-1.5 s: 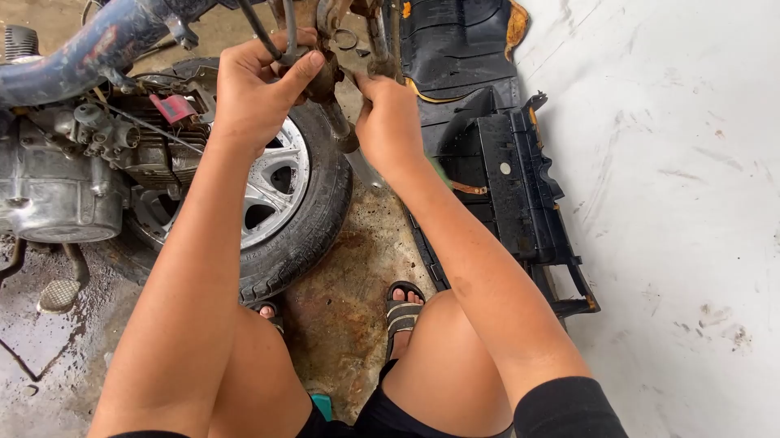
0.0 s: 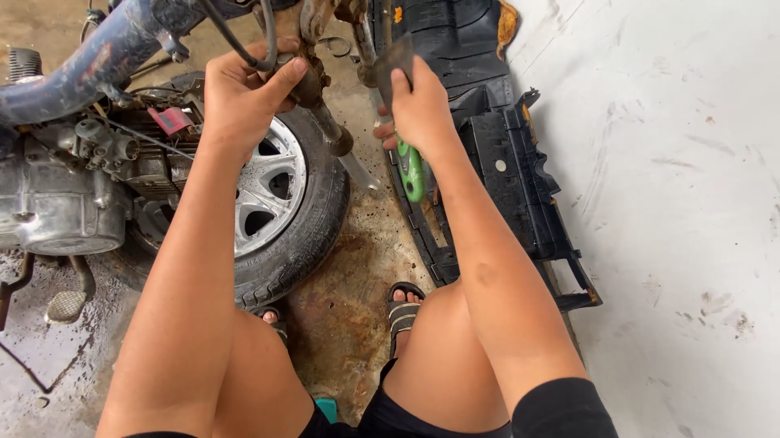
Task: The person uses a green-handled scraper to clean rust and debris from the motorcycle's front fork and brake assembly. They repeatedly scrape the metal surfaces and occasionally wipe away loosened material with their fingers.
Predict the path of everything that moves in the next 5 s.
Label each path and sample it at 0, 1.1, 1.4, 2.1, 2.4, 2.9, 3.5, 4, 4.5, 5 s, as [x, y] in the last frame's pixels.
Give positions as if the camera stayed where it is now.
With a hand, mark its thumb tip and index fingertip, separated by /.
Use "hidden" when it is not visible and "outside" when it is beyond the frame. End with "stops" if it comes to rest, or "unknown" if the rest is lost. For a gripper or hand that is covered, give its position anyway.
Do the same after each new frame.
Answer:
green-handled metal scraper: [405, 122] [351, 152] [340, 159] [385, 108] [376, 133] [357, 156] [337, 166] [347, 136] [350, 157] [337, 159]
right hand: [399, 73]/[390, 67] [347, 103]/[386, 82] [338, 108]/[350, 105] [398, 61]/[437, 57] [367, 87]/[386, 62] [349, 107]/[388, 72] [336, 112]/[381, 81] [343, 80]/[369, 59] [341, 104]/[386, 71] [335, 105]/[380, 72]

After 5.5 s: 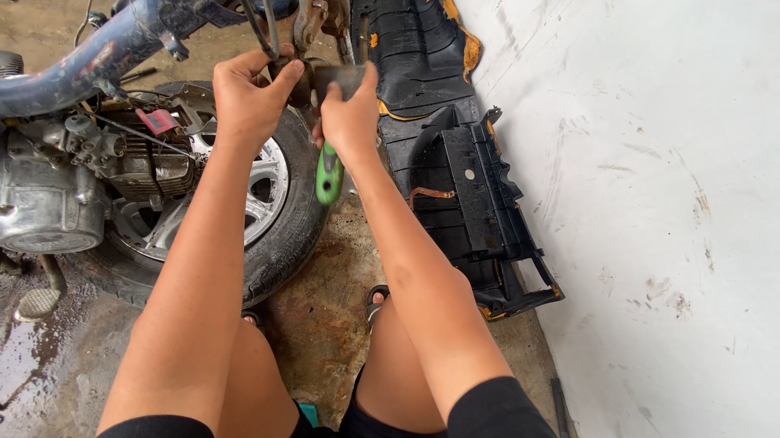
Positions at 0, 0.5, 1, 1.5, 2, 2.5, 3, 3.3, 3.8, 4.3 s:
green-handled metal scraper: [334, 134] [355, 129] [348, 141] [348, 141] [340, 143] [346, 116] [356, 123] [351, 137] [348, 153] [326, 160]
left hand: [298, 62]/[295, 52] [304, 62]/[299, 59] [303, 61]/[297, 54] [304, 60]/[297, 51] [300, 61]/[296, 53] [299, 64]/[289, 74] [297, 61]/[294, 40] [288, 73]/[277, 45] [295, 61]/[282, 35] [289, 58]/[278, 51]
right hand: [332, 87]/[369, 62] [343, 81]/[383, 60] [339, 95]/[376, 71] [336, 93]/[370, 64] [331, 96]/[370, 64] [347, 66]/[379, 52] [351, 77]/[386, 45] [340, 94]/[377, 57] [335, 109]/[369, 72] [325, 103]/[368, 81]

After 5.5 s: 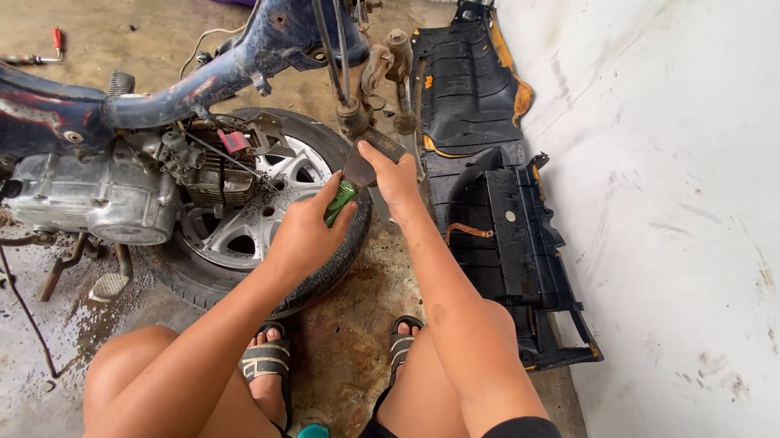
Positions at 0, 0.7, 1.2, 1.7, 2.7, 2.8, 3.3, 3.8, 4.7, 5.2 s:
green-handled metal scraper: [356, 178] [379, 188] [372, 183] [360, 176] [377, 181] [377, 179] [368, 177] [378, 153] [378, 177] [376, 172]
left hand: [347, 205]/[338, 178] [376, 227]/[363, 181] [370, 217]/[357, 179] [351, 210]/[352, 173] [376, 213]/[366, 178] [375, 213]/[365, 179] [360, 207]/[358, 169] [370, 182]/[369, 144] [374, 211]/[366, 176] [369, 207]/[368, 166]
right hand: [374, 154]/[378, 154] [373, 153]/[390, 167] [366, 145]/[390, 159] [362, 137]/[382, 153] [362, 134]/[404, 150] [359, 133]/[401, 150] [362, 135]/[400, 154] [364, 122]/[398, 146] [378, 135]/[405, 152] [375, 128]/[405, 148]

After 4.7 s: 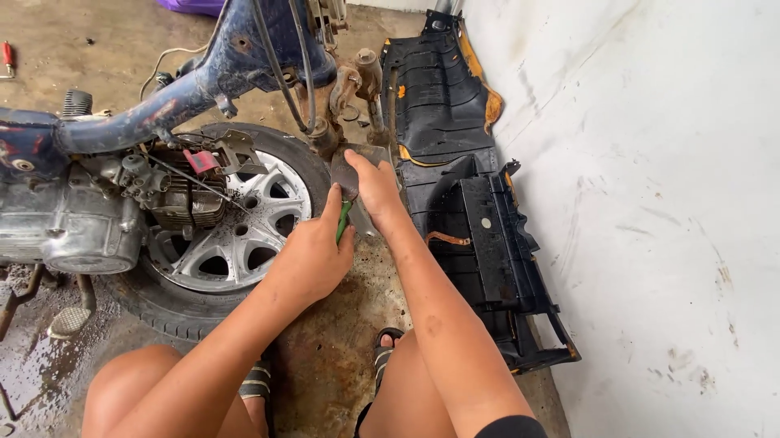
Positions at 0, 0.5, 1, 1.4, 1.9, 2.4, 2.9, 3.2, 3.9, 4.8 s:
green-handled metal scraper: [350, 193] [347, 189] [357, 178] [370, 197] [357, 203] [336, 209] [321, 213] [346, 187] [344, 181] [334, 218]
left hand: [346, 229]/[337, 193] [341, 225]/[338, 183] [354, 218]/[349, 175] [318, 180]/[304, 159] [326, 127]/[313, 103] [333, 122]/[315, 120] [335, 126]/[315, 119] [337, 127]/[320, 119] [336, 132]/[306, 138] [335, 129]/[308, 131]
right hand: [347, 152]/[377, 166] [344, 145]/[376, 161] [351, 141]/[383, 160] [365, 154]/[366, 160] [351, 160]/[358, 157] [343, 163]/[385, 154] [339, 162]/[379, 164] [353, 142]/[392, 138] [350, 137]/[395, 137] [335, 171]/[376, 163]

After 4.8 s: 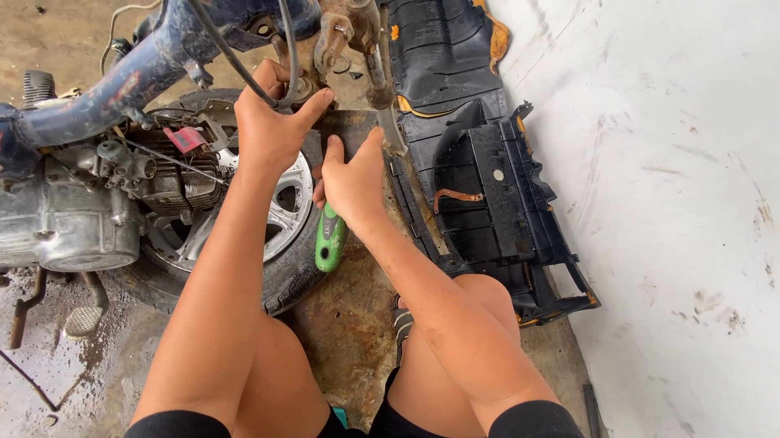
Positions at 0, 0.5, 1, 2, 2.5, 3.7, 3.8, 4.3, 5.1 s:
green-handled metal scraper: [338, 191] [335, 196] [342, 189] [352, 180] [350, 180] [351, 137] [347, 141] [356, 182] [355, 169]
left hand: [327, 88]/[296, 95] [326, 94]/[298, 95] [326, 91]/[289, 99] [336, 90]/[311, 75] [337, 93]/[311, 78] [331, 92]/[304, 81] [326, 91]/[300, 86] [318, 91]/[293, 89] [327, 91]/[304, 79]
right hand: [333, 139]/[377, 123] [326, 143]/[333, 145] [336, 137]/[364, 120] [350, 127]/[365, 120] [348, 129]/[381, 110] [358, 83]/[385, 88] [353, 88]/[385, 91] [344, 135]/[378, 121] [357, 114]/[387, 113]

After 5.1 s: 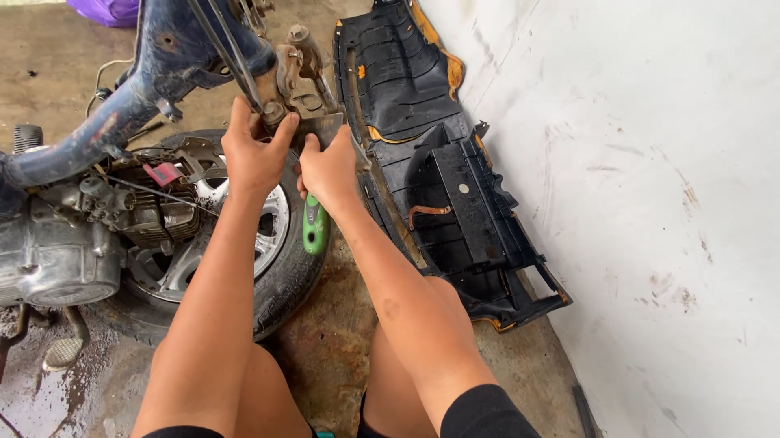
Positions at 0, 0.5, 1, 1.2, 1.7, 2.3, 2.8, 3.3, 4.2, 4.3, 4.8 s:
green-handled metal scraper: [318, 184] [315, 176] [297, 232] [314, 211] [341, 172] [322, 184] [323, 179] [328, 189] [306, 199] [306, 201] [322, 184]
left hand: [288, 118]/[267, 109] [285, 119]/[263, 120] [278, 124]/[259, 116] [257, 139]/[229, 110] [271, 152]/[244, 118] [278, 148]/[243, 102] [273, 146]/[250, 107] [266, 147]/[246, 108] [273, 113]/[256, 116] stops
right hand: [313, 135]/[344, 133] [308, 128]/[342, 126] [263, 219]/[268, 209] [295, 200]/[301, 186] [333, 134]/[335, 132] [308, 148]/[341, 135] [313, 142]/[344, 130] [312, 152]/[336, 142] [303, 152]/[335, 150] [301, 153]/[336, 149] [327, 136]/[330, 139]

